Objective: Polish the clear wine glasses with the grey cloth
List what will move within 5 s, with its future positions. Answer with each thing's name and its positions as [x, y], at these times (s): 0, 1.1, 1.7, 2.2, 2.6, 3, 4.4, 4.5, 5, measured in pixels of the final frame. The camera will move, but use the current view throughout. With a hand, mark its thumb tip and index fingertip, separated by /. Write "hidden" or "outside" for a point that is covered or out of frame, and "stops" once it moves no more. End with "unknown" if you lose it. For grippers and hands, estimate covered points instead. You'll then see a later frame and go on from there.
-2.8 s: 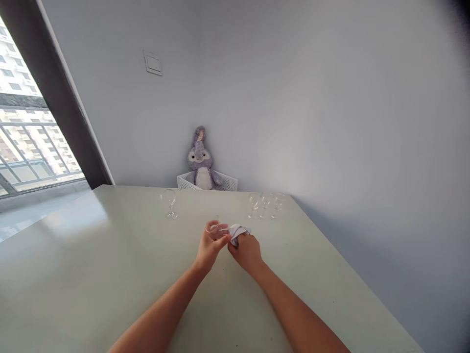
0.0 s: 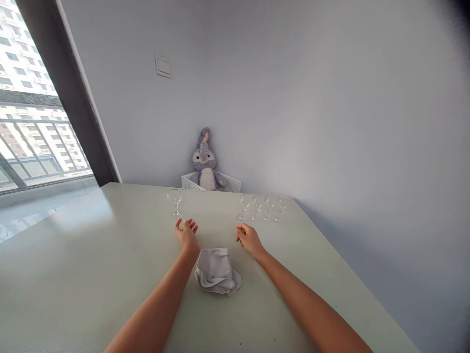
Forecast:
grey cloth: [217, 272] [246, 240] [250, 256] [226, 256] [237, 255] [240, 244] [236, 257] [235, 252] [239, 248]
clear wine glass: [175, 204] [208, 213] [216, 226] [221, 229] [225, 233] [227, 237] [227, 239] [226, 241] [230, 240]
left hand: [187, 221]/[183, 220] [202, 211]/[206, 211] [212, 225]/[212, 217] [224, 232]/[223, 222] [230, 236]/[228, 225] [236, 244]/[236, 231] [232, 243]/[234, 226] [229, 236]/[234, 231] [233, 241]/[237, 232]
right hand: [237, 230]/[235, 231] [257, 233]/[253, 238] [262, 231]/[261, 231] [239, 249]/[234, 241] [244, 243]/[239, 240] [236, 248]/[232, 247] [237, 251]/[231, 247] [231, 260]/[226, 252] [234, 255]/[231, 248]

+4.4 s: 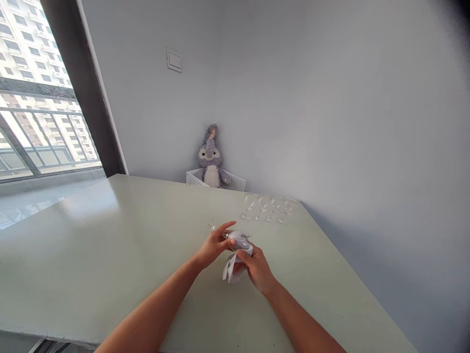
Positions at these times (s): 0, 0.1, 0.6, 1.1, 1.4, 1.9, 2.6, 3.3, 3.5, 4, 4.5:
grey cloth: [237, 255] [236, 250] [241, 246] [245, 252] [251, 239] [240, 236] [235, 236] [243, 243] [243, 238] [222, 270] [224, 280]
clear wine glass: [230, 236] [228, 238] [232, 237] [235, 239] [238, 239] [240, 234] [242, 227] [227, 230] [219, 225] [215, 224] [255, 242]
left hand: [234, 241]/[237, 224] [231, 234]/[237, 229] [235, 239]/[239, 230] [230, 242]/[230, 240] [227, 241]/[223, 249] [222, 242]/[220, 248] [231, 239]/[236, 225] [235, 235]/[228, 223] [229, 231]/[220, 219] [222, 230]/[209, 217] [246, 256]/[241, 229]
right hand: [239, 250]/[233, 245] [232, 258]/[228, 250] [235, 253]/[232, 245] [246, 243]/[242, 246] [253, 247]/[245, 243] [233, 259]/[229, 241] [242, 240]/[234, 237] [248, 236]/[245, 241] [251, 234]/[242, 236] [231, 254]/[233, 268] [237, 247]/[234, 245]

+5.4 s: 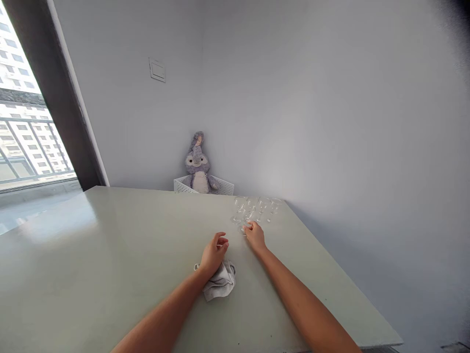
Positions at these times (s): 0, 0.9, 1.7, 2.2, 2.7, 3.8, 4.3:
grey cloth: [220, 281] [248, 263] [229, 258] [218, 226] [200, 213] [181, 241] [244, 295]
left hand: [226, 244]/[226, 236] [203, 227]/[205, 225] [243, 268]/[240, 247] [226, 231]/[226, 221] [211, 216]/[208, 209] [194, 248]/[191, 235] [229, 256]/[235, 255]
right hand: [245, 227]/[245, 225] [247, 236]/[247, 225] [257, 241]/[256, 239] [247, 250]/[245, 248] [245, 255]/[241, 254] [248, 248]/[246, 245] [243, 257]/[238, 260]

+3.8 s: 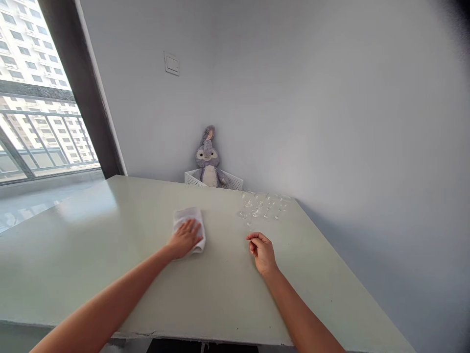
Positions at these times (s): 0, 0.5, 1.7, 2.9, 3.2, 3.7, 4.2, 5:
grey cloth: [189, 229] [247, 286] stops
clear wine glass: [245, 204] [245, 204] [245, 204] [247, 204] [241, 203] [193, 202] [178, 201] [178, 201]
clear wine glass: [250, 212] [250, 212] [250, 212] [203, 212] [204, 210] [171, 207] stops
clear wine glass: [257, 205] [257, 205] [257, 205] [257, 205] [257, 205] [257, 205] [260, 204] [209, 205]
left hand: [200, 238]/[199, 225] [233, 247]/[240, 247] [222, 236]/[226, 239] [204, 221]/[199, 220] [204, 220]/[202, 214] [174, 218]/[165, 210] stops
right hand: [253, 242]/[251, 239] [248, 250]/[242, 252] [249, 261]/[241, 258] [242, 214]/[244, 210] [234, 211]/[236, 210] [193, 215]/[196, 207] [252, 216]/[256, 212] [211, 217]/[213, 210]

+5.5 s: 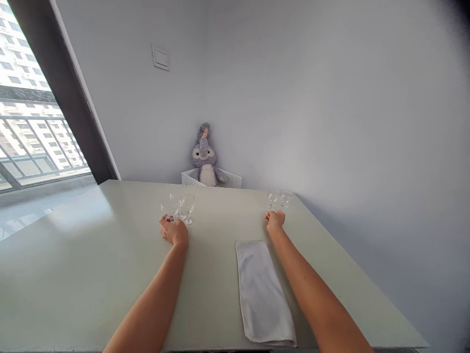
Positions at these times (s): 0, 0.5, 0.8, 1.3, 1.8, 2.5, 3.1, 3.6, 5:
grey cloth: [263, 293] [263, 293] [263, 293] [263, 293] [263, 293] [263, 293] [266, 294] [234, 231] [248, 264]
clear wine glass: [273, 203] [238, 207] [209, 205] [188, 211] stops
clear wine glass: [284, 202] [284, 202] [284, 202] [284, 202] [285, 204] [214, 223] [180, 231] stops
left hand: [177, 222]/[167, 215] [175, 222]/[164, 216] [175, 221]/[165, 216] [178, 221]/[168, 213] [164, 223]/[151, 216] [162, 219]/[147, 212] [215, 246]/[215, 237] [227, 249]/[228, 241] [220, 239]/[218, 232]
right hand: [270, 212]/[278, 208] [234, 212]/[234, 211] [207, 208]/[209, 211] [194, 212]/[194, 208] [276, 211]/[282, 207] [211, 232]/[210, 228] [242, 276]/[241, 259] [221, 236]/[220, 222] [230, 263]/[226, 243]

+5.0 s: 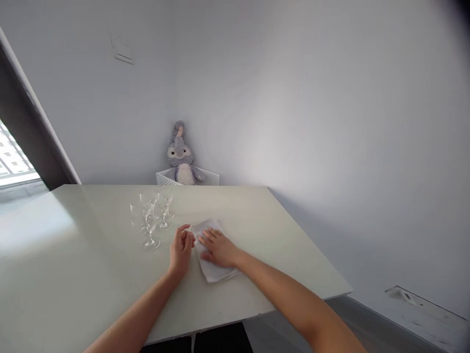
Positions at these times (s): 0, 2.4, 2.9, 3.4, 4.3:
grey cloth: [214, 251] hidden hidden [214, 231] [216, 244]
clear wine glass: [150, 229] [205, 218] [202, 217] [200, 220] [207, 222]
left hand: [192, 234]/[191, 228] [197, 216]/[197, 210] [197, 216]/[193, 210] [200, 217]/[197, 211] [209, 220]/[210, 215]

